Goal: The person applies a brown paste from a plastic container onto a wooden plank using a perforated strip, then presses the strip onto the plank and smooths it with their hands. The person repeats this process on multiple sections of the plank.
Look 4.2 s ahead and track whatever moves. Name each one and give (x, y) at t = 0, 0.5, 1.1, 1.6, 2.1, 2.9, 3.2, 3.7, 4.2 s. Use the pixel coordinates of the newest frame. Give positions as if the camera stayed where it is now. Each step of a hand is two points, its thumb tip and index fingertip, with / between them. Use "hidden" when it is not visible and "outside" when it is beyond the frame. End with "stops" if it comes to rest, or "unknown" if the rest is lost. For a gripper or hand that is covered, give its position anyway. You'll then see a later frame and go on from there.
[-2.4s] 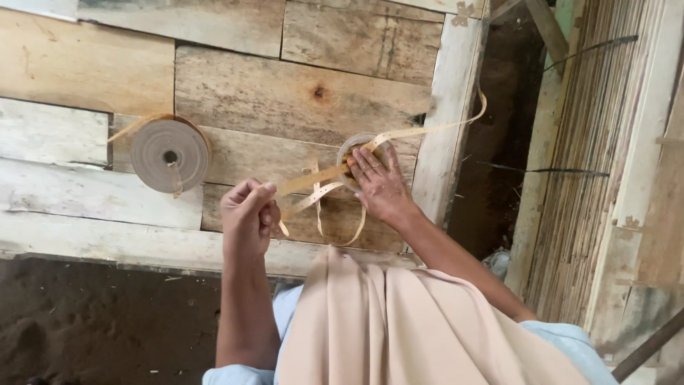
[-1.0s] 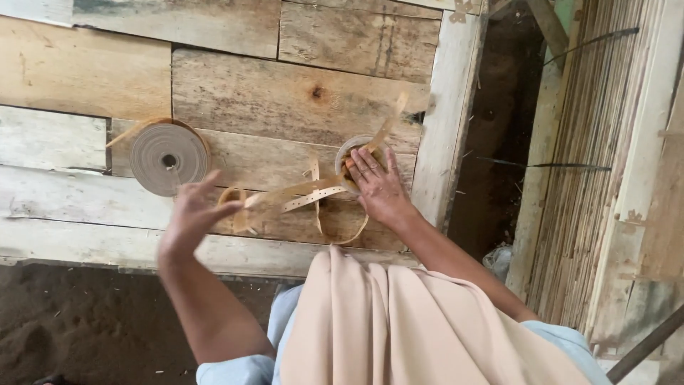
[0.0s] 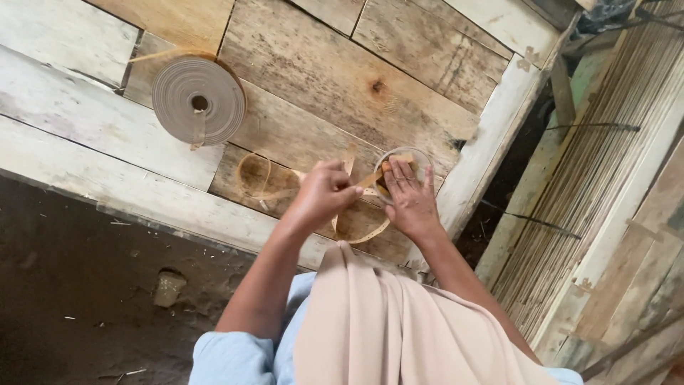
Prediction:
perforated brown paper tape strip: (347, 192) (345, 199) (445, 308) (436, 331) (410, 296) (518, 193) (540, 183) (543, 212) (481, 174)
left hand: (358, 193)/(348, 198) (374, 227)/(361, 233) (501, 380)/(474, 380) (452, 336)/(444, 336) (434, 280)/(424, 259) (526, 178)/(497, 160) (453, 197)/(447, 182) (604, 167)/(582, 116) (489, 160)/(484, 159)
right hand: (385, 209)/(385, 169) (383, 205)/(390, 170) (512, 304)/(498, 288) (563, 265)/(564, 263) (574, 209)/(580, 206) outside outside outside (559, 63)/(558, 58)

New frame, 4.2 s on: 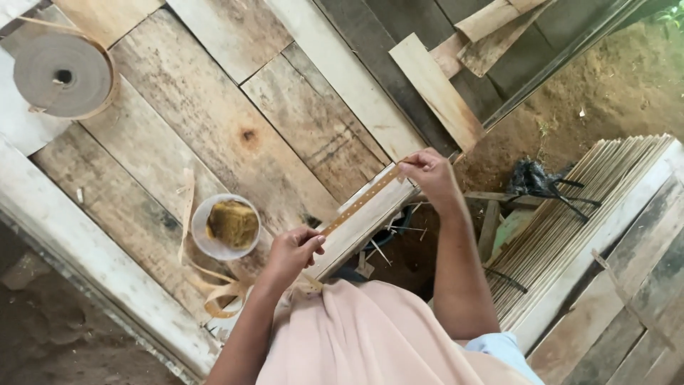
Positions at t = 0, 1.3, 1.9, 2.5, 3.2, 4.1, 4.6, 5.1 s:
perforated brown paper tape strip: (305, 248) (321, 222) (322, 220) (319, 224) (314, 222) (289, 251) (286, 261) (278, 275)
left hand: (323, 239)/(324, 238) (326, 226)/(341, 211) (327, 227)/(340, 212) (327, 226)/(340, 211) (325, 222)/(337, 209) (326, 225)/(337, 212) (330, 222)/(320, 217) (302, 267)/(296, 280)
right hand: (400, 172)/(403, 168) (395, 159)/(405, 160) (395, 159)/(406, 159) (383, 117)/(390, 102) (350, 124)/(356, 96) (313, 162)/(314, 136) stops

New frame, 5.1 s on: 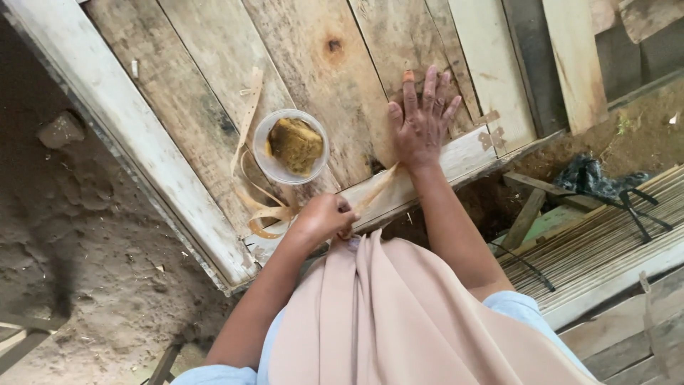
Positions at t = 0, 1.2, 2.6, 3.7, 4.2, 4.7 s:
perforated brown paper tape strip: (331, 219) (308, 207) (298, 227) (203, 235) (204, 240) (235, 235)
left hand: (357, 217)/(348, 230) (334, 195)/(328, 211) (298, 224)/(306, 210) (149, 253)/(155, 237) (210, 252)/(233, 233) (267, 234)/(263, 241)
right hand: (391, 103)/(409, 71) (380, 110)/(399, 81) (336, 136)/(349, 106) (336, 137)/(349, 107) (339, 136)/(352, 105) (340, 133)/(353, 104)

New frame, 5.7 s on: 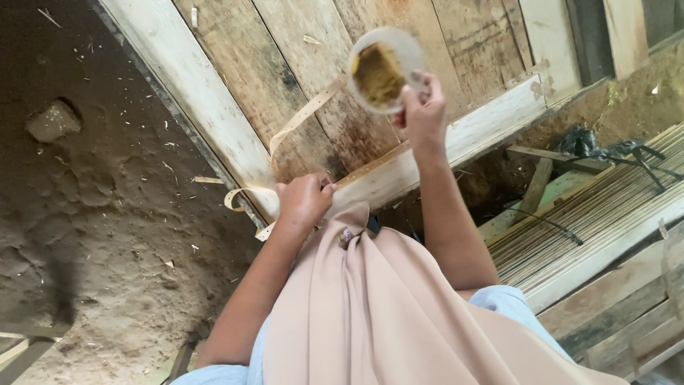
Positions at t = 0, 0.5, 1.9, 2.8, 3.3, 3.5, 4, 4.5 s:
perforated brown paper tape strip: (299, 192) (303, 190) (294, 190) (293, 184) (289, 195) (277, 198) (272, 193) (269, 198)
clear plastic container with brown contents: (385, 71) (406, 64) (406, 64) (406, 64) (406, 64) (406, 64) hidden hidden
left hand: (332, 187)/(330, 192) (332, 185)/(329, 190) (333, 188)/(332, 192) (330, 193)/(332, 185) (318, 205)/(316, 210) (312, 209)/(303, 213) (308, 212)/(308, 210) (301, 218)/(305, 210)
right hand: (409, 89)/(414, 76) (418, 91)/(430, 89) (382, 144)/(426, 120) (350, 166)/(390, 133) (349, 164)/(392, 134) (350, 164)/(391, 137) (332, 178)/(367, 150) (317, 187)/(353, 158)

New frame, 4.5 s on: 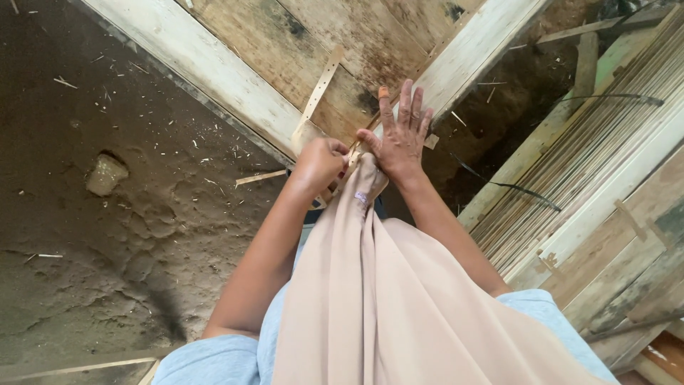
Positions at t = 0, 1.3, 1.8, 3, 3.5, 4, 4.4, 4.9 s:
perforated brown paper tape strip: (315, 155) (328, 166) (339, 166) (338, 171) (333, 171) (330, 179) (328, 155) (258, 124)
left hand: (352, 163)/(352, 156) (312, 175)/(313, 177) (341, 166)/(339, 182) (339, 178)/(333, 185) (334, 182)/(333, 190) (332, 189)/(329, 191) (323, 166)/(323, 158) (290, 129)/(277, 97)
right hand: (356, 132)/(382, 88) (354, 132)/(383, 88) (355, 131)/(384, 87) (339, 149)/(359, 109) (333, 149)/(350, 110) (308, 114)/(312, 83) (352, 102)/(343, 73) (316, 118)/(311, 92)

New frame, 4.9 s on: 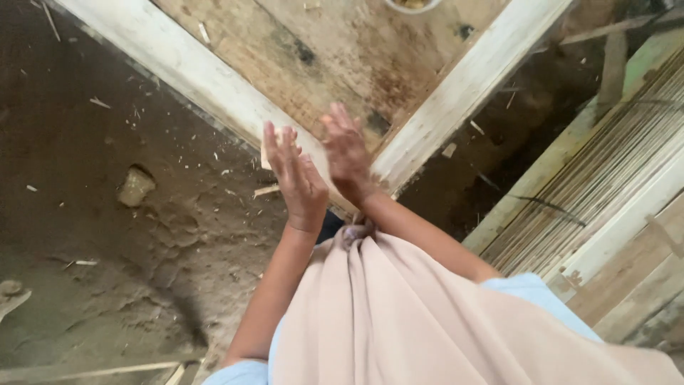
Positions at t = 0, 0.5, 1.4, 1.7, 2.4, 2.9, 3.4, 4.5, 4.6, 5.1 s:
perforated brown paper tape strip: (269, 150) (286, 116) (349, 107) (346, 103) (385, 67) (409, 23) (411, 21) (411, 42) (402, 42) (352, 100)
left hand: (301, 153)/(287, 125) (338, 115)/(333, 84) (415, 71)/(438, 31) (410, 72)/(426, 36) (481, 34)/outside outside outside (380, 76)/(380, 63) (364, 90)/(366, 81) (315, 122)/(313, 109)
right hand: (327, 140)/(322, 115) (342, 96)/(350, 61) (463, 10)/outside outside outside outside outside outside outside (378, 88)/(406, 61)

